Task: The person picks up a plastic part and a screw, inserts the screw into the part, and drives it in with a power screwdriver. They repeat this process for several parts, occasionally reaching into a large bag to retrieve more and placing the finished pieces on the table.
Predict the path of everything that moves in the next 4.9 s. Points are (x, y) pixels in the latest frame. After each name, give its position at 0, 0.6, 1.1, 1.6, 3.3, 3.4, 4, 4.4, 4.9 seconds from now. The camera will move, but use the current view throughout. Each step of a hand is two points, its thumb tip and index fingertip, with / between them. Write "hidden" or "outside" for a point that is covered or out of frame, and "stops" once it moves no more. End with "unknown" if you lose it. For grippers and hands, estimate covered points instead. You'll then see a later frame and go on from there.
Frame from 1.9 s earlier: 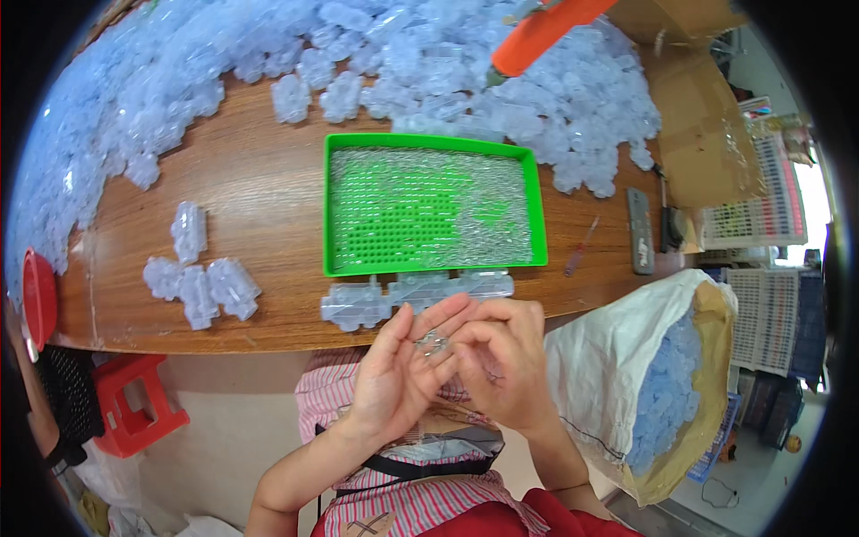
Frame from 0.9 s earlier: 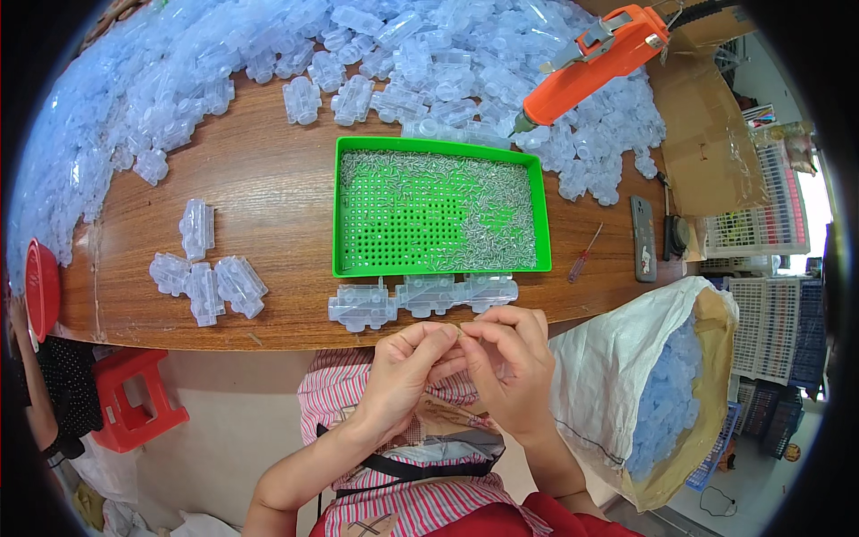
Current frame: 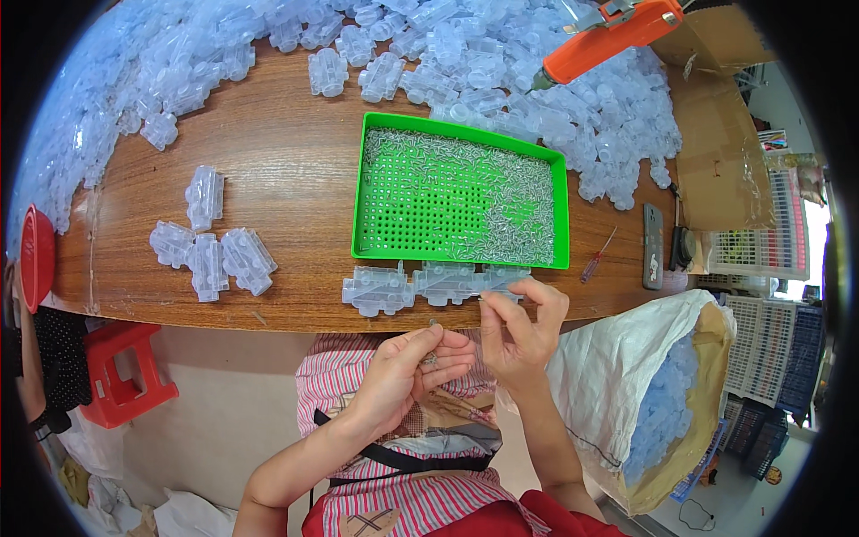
handful of small silver screws: (429, 360) (424, 363) (423, 362) (422, 362) (446, 354) (447, 355) (440, 351) (431, 353) (426, 351)
left hand: (432, 325)/(459, 340) (417, 330)/(448, 344) (415, 330)/(446, 344) (414, 329)/(448, 342) (437, 314)/(475, 319) (439, 315)/(474, 321) (424, 311)/(465, 315) (456, 345)/(463, 347) (453, 336)/(464, 343)
right hand: (484, 306)/(490, 295) (483, 313)/(491, 301) (480, 310)/(490, 292) (483, 304)/(483, 285) (462, 355)/(470, 342) (463, 355)/(471, 342) (460, 343)/(466, 333) (476, 350)/(482, 343) (476, 340)/(486, 331)

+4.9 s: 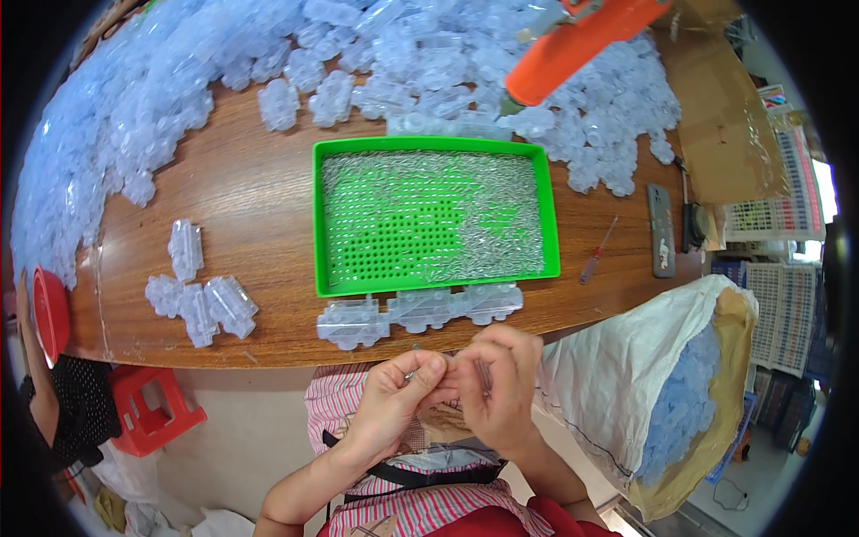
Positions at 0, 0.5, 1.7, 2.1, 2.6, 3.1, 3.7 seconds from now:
handful of small silver screws: (409, 376) hidden (409, 372) (402, 374) (385, 395) (380, 386) (387, 381)
left hand: (435, 359)/(449, 365) (399, 354)/(424, 368) (374, 333)/(441, 321) (381, 342)/(432, 329) (365, 364)/(407, 352) (345, 353)/(406, 338) (349, 349)/(415, 325)
right hand: (459, 363)/(468, 353) (443, 328)/(449, 317) (438, 378)/(436, 363) (435, 362)/(439, 351) (416, 316)/(416, 306) (435, 337)/(430, 324) (420, 389)/(413, 375)

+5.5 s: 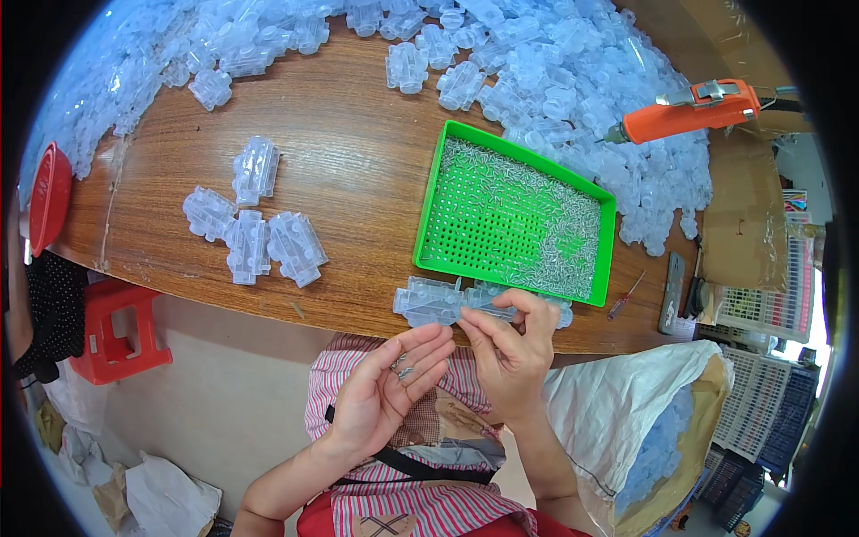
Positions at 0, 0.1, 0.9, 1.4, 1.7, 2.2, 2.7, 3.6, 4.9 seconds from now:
handful of small silver screws: (403, 368) (401, 367) (408, 361) (406, 375) (405, 372) (403, 367) (402, 361) (370, 364) (350, 365)
left hand: (392, 339)/(432, 328) (391, 338)/(431, 326) (383, 330)/(434, 315) (428, 358)/(441, 362) (398, 338)/(426, 343) (394, 335)/(420, 342) (369, 321)/(438, 317) (348, 336)/(396, 321) (326, 337)/(372, 317)
right hand: (467, 326)/(472, 312) (469, 326)/(472, 312) (430, 375)/(441, 361) (454, 370)/(460, 358) (450, 333)/(455, 326) (440, 328)/(447, 321) (445, 369)/(450, 356) (433, 324)/(438, 314) (430, 317)/(437, 304)

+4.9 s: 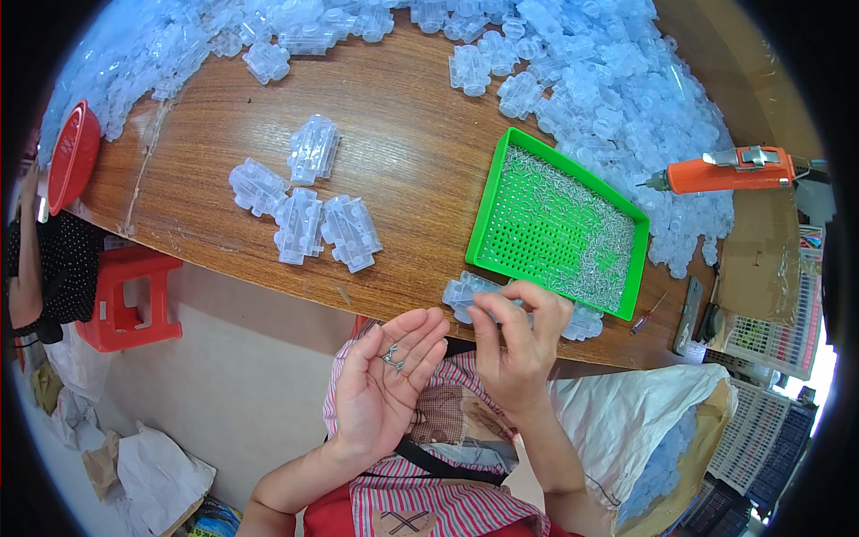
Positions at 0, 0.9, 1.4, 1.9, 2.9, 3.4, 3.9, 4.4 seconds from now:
orange power screwdriver: (729, 170) (729, 170) (729, 170) (729, 170) (739, 185) (743, 269) (685, 388) (652, 400)
translucent blue plastic part: (470, 295) (470, 295) (470, 295) (470, 295) (456, 382) (489, 377) (502, 365) (500, 367)
left hand: (370, 327)/(418, 311) (558, 172)/(565, 150) (566, 174)/(577, 160) (482, 311)/(467, 259) (457, 383)/(453, 372) (493, 381)/(495, 361) (506, 369)/(508, 357) (505, 374)/(507, 362)
right hand: (474, 316)/(484, 304) (632, 341)/(631, 332) (629, 338)/(626, 328) (621, 338)/(624, 331) (703, 158)/(704, 138) (777, 307)/(737, 204) (694, 439)/(645, 346) (624, 438)/(600, 372)

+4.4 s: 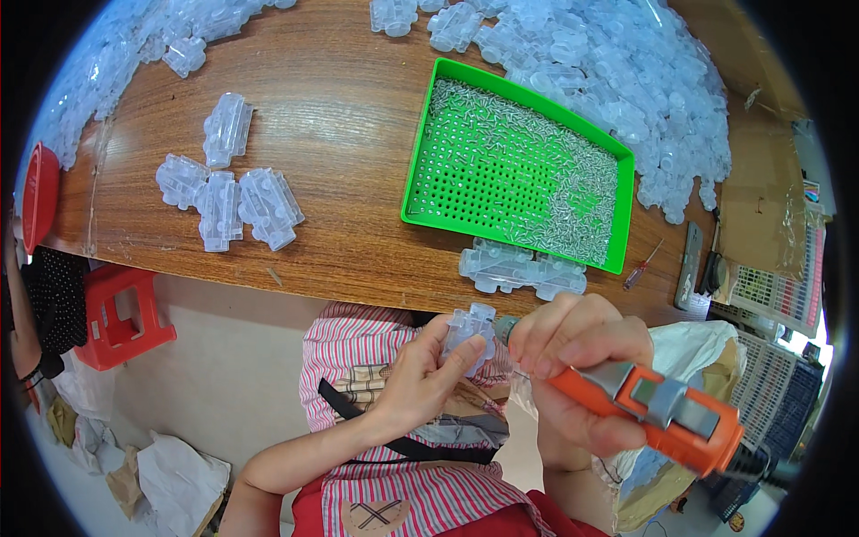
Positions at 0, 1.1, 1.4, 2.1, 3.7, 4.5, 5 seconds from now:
orange power screwdriver: (642, 400) (673, 396) (653, 388) (618, 405) (626, 395) (743, 358) (744, 332)
translucent blue plastic part: (470, 336) (478, 334) (476, 325) (477, 322) (459, 332) (404, 300) (351, 197)
translucent blue plastic part: (270, 207) (270, 207) (270, 207) (270, 207) (270, 207) (270, 207) (254, 160)
left hand: (475, 344)/(479, 330) (476, 347)/(475, 327) (477, 341)/(471, 325) (484, 340)/(470, 324) (473, 347)/(447, 332) (419, 321)/(387, 289) (363, 212)/(315, 190)
right hand: (602, 446)/(572, 352) (697, 488)/(644, 342) (665, 486)/(601, 334) (604, 502)/(552, 355) (596, 479)/(568, 339) (773, 392)/(727, 285) (769, 364)/(722, 264)

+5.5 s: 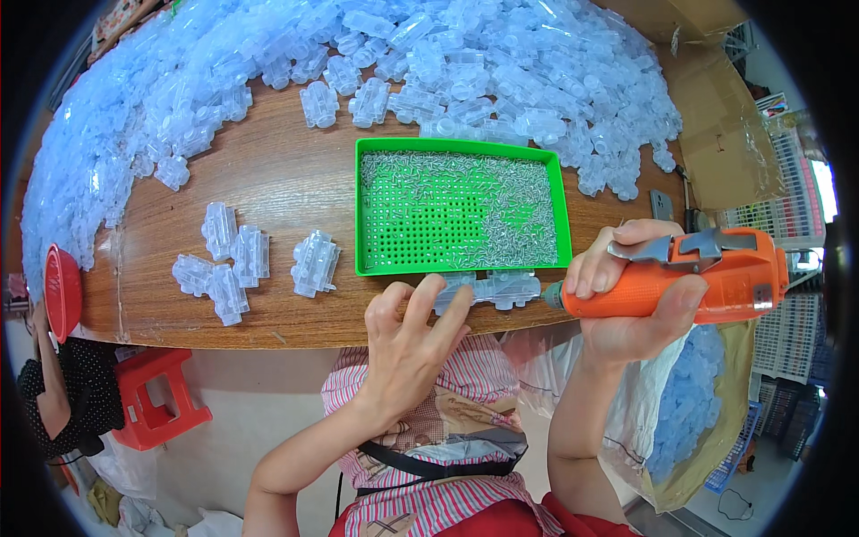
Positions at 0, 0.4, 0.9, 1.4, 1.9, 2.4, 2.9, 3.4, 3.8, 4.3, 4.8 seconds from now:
orange power screwdriver: (674, 277) (668, 282) (617, 343) (568, 365) (545, 366) (607, 354) (565, 353) (542, 369) (560, 341) (574, 359) (544, 368)
translucent blue plastic part: (456, 291) (449, 308) (426, 374) (444, 351) (447, 350) (451, 354) (446, 345) (446, 343) (447, 342) (435, 354) (439, 354)
left hand: (455, 330)/(464, 301) (438, 333)/(446, 302) (459, 390)/(420, 359) (453, 356)/(451, 358) (457, 361)/(447, 364) (447, 351)/(452, 340) (452, 359)/(444, 345) (459, 358)/(445, 346) (454, 353)/(445, 341) (447, 358)/(432, 348) (452, 362)/(436, 351)
right hand: (708, 294)/(625, 227) (706, 300)/(621, 231) (650, 395)/(551, 299) (520, 376)/(506, 330) (553, 445)/(490, 338) (669, 427)/(559, 309) (517, 375)/(503, 319) (543, 446)/(480, 334) (582, 398)/(492, 309) (607, 421)/(517, 323) (556, 454)/(490, 342)

